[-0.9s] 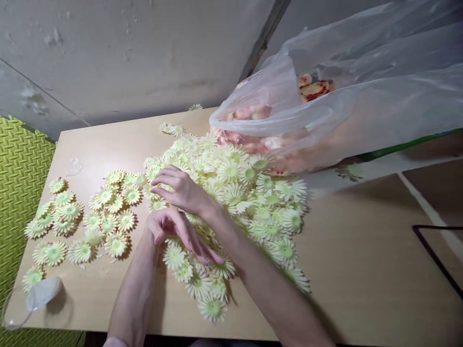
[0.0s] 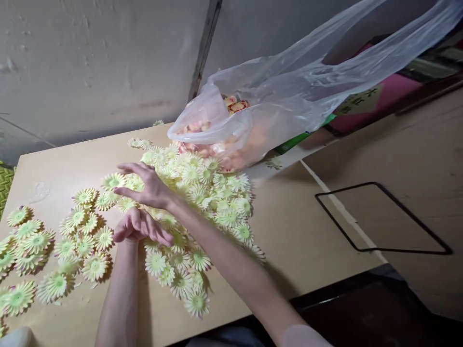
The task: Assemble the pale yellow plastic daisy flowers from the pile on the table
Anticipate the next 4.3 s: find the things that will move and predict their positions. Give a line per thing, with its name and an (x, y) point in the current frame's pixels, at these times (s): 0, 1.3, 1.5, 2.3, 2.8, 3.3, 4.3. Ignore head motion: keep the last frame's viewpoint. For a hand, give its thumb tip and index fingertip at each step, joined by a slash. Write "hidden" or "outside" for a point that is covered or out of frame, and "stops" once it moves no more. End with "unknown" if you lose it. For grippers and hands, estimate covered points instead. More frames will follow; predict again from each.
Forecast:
stack of pale yellow daisy layers: (128, 200) (173, 187) (172, 189) (150, 190) (170, 193) (164, 194) (167, 190)
left hand: (109, 240)/(138, 231) (158, 192)/(158, 184) (162, 195)/(159, 185) (156, 190)/(154, 188) (176, 210)/(171, 183) (174, 205)/(165, 185) (175, 206)/(166, 182)
right hand: (117, 193)/(117, 170) (168, 200)/(169, 177) (174, 192)/(174, 180) (188, 176)/(175, 184) (167, 208)/(164, 196) (169, 197)/(167, 199) (172, 198)/(171, 189)

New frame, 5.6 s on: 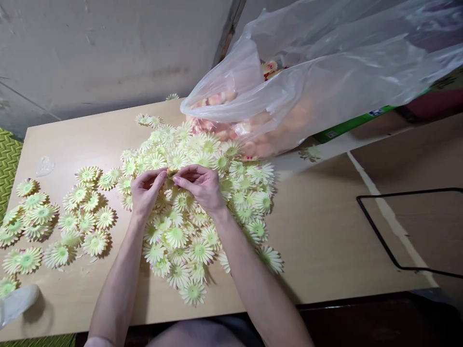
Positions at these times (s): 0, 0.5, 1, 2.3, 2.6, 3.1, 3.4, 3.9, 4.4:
stack of pale yellow daisy layers: (169, 173) (143, 171) (172, 169) (173, 173) (172, 175) (172, 176) (173, 176) (172, 176) (170, 172)
left hand: (167, 176)/(166, 174) (134, 166)/(140, 169) (167, 176)/(164, 171) (171, 176)/(170, 173) (172, 177)/(170, 175) (172, 179)/(172, 176) (171, 179)/(171, 176) (171, 178)/(171, 176) (165, 173)/(165, 173)
right hand: (175, 181)/(178, 175) (188, 172)/(198, 173) (177, 178)/(184, 174) (177, 179)/(179, 174) (177, 180)/(179, 174) (176, 178)/(180, 173) stops

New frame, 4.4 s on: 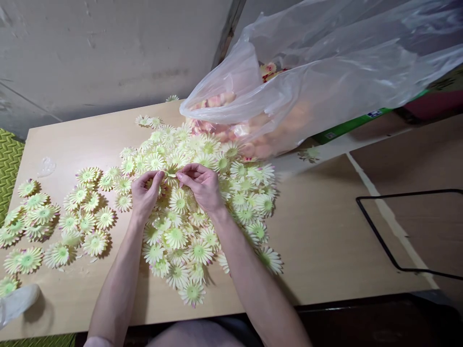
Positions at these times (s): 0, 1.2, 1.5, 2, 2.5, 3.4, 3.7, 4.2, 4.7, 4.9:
stack of pale yellow daisy layers: (169, 173) (167, 170) (171, 169) (145, 178) (173, 167) (170, 172) (172, 172) stops
left hand: (165, 174)/(165, 173) (164, 175)/(161, 174) (167, 177)/(164, 177) (146, 170)/(145, 172) (168, 178)/(167, 176) (169, 178)/(171, 175) (170, 179)/(172, 175) (171, 180)/(171, 174) stops
right hand: (177, 177)/(181, 172) (177, 176)/(174, 175) (176, 177)/(178, 172) (191, 170)/(195, 169) (175, 180)/(174, 179) stops

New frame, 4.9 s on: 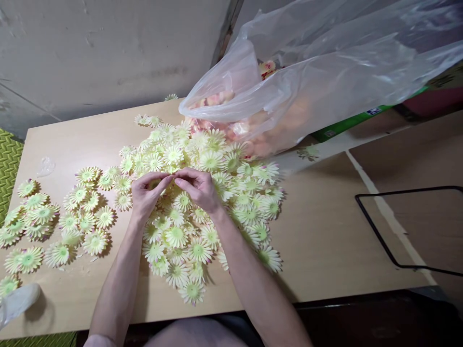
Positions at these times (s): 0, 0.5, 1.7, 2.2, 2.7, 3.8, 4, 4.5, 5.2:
stack of pale yellow daisy layers: (173, 173) (171, 173) (169, 168) (172, 171) (170, 170) (172, 173) (157, 182) (160, 182) (164, 175)
left hand: (172, 180)/(171, 175) (168, 178)/(168, 174) (166, 177)/(160, 170) (170, 179)/(164, 168) (167, 176)/(162, 167) (166, 177)/(166, 177) (161, 175)/(162, 175) (159, 174)/(160, 175) (164, 179)/(151, 153)
right hand: (175, 180)/(171, 179) (175, 179)/(174, 181) (171, 183)/(172, 180) (172, 183)/(170, 183) (171, 183)/(168, 180) (177, 183)/(177, 186) (180, 182)/(181, 186) (180, 179)/(180, 184) (169, 187)/(172, 184)

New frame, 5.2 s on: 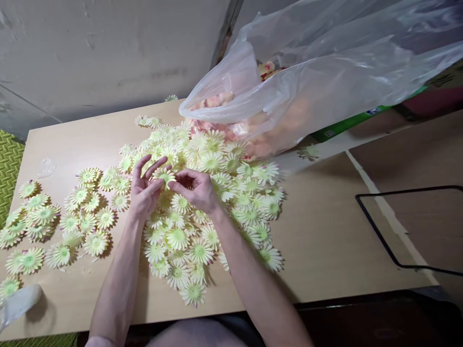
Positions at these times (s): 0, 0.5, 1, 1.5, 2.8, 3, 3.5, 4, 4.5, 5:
stack of pale yellow daisy layers: (164, 176) (172, 174) (178, 176) (175, 174) (175, 175) (175, 175) (173, 174) (173, 173) (160, 174) (159, 174)
left hand: (165, 180)/(151, 154) (170, 185)/(167, 171) (171, 180)/(176, 173) (172, 182)/(173, 172) (169, 181)/(170, 178) (171, 182)/(170, 175) (169, 180)/(168, 174) (170, 181)/(169, 175) (149, 169)/(150, 177) (147, 168)/(149, 177)
right hand: (169, 187)/(172, 185) (174, 179)/(180, 173) (177, 179)/(175, 182) (177, 181)/(173, 178) (175, 184)/(170, 179) (176, 183)/(173, 181) (173, 188)/(172, 182) (175, 181)/(172, 178) (187, 167)/(186, 170) (180, 179)/(181, 176)

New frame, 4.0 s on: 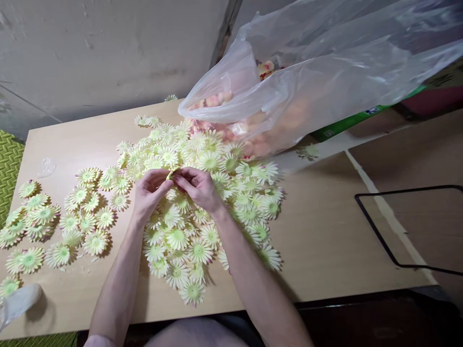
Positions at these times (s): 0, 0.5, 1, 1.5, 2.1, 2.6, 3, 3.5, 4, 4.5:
stack of pale yellow daisy layers: (172, 173) (160, 173) (158, 174) (170, 173) (172, 173) (159, 170) (171, 175) (171, 174) (166, 175) (153, 172)
left hand: (169, 181)/(168, 175) (149, 168)/(150, 176) (146, 168)/(149, 176) (168, 178)/(164, 176) (169, 181)/(166, 177) (159, 174)/(154, 169) (169, 181)/(167, 172) (169, 181)/(167, 173) (164, 176)/(161, 171) (156, 171)/(151, 166)
right hand: (174, 180)/(171, 178) (187, 167)/(185, 170) (179, 178)/(180, 175) (172, 184)/(172, 184) (173, 184)/(172, 184) (178, 176)/(176, 180) (170, 187)/(171, 183) (173, 182)/(171, 183) (175, 179)/(175, 184) (179, 174)/(179, 178)

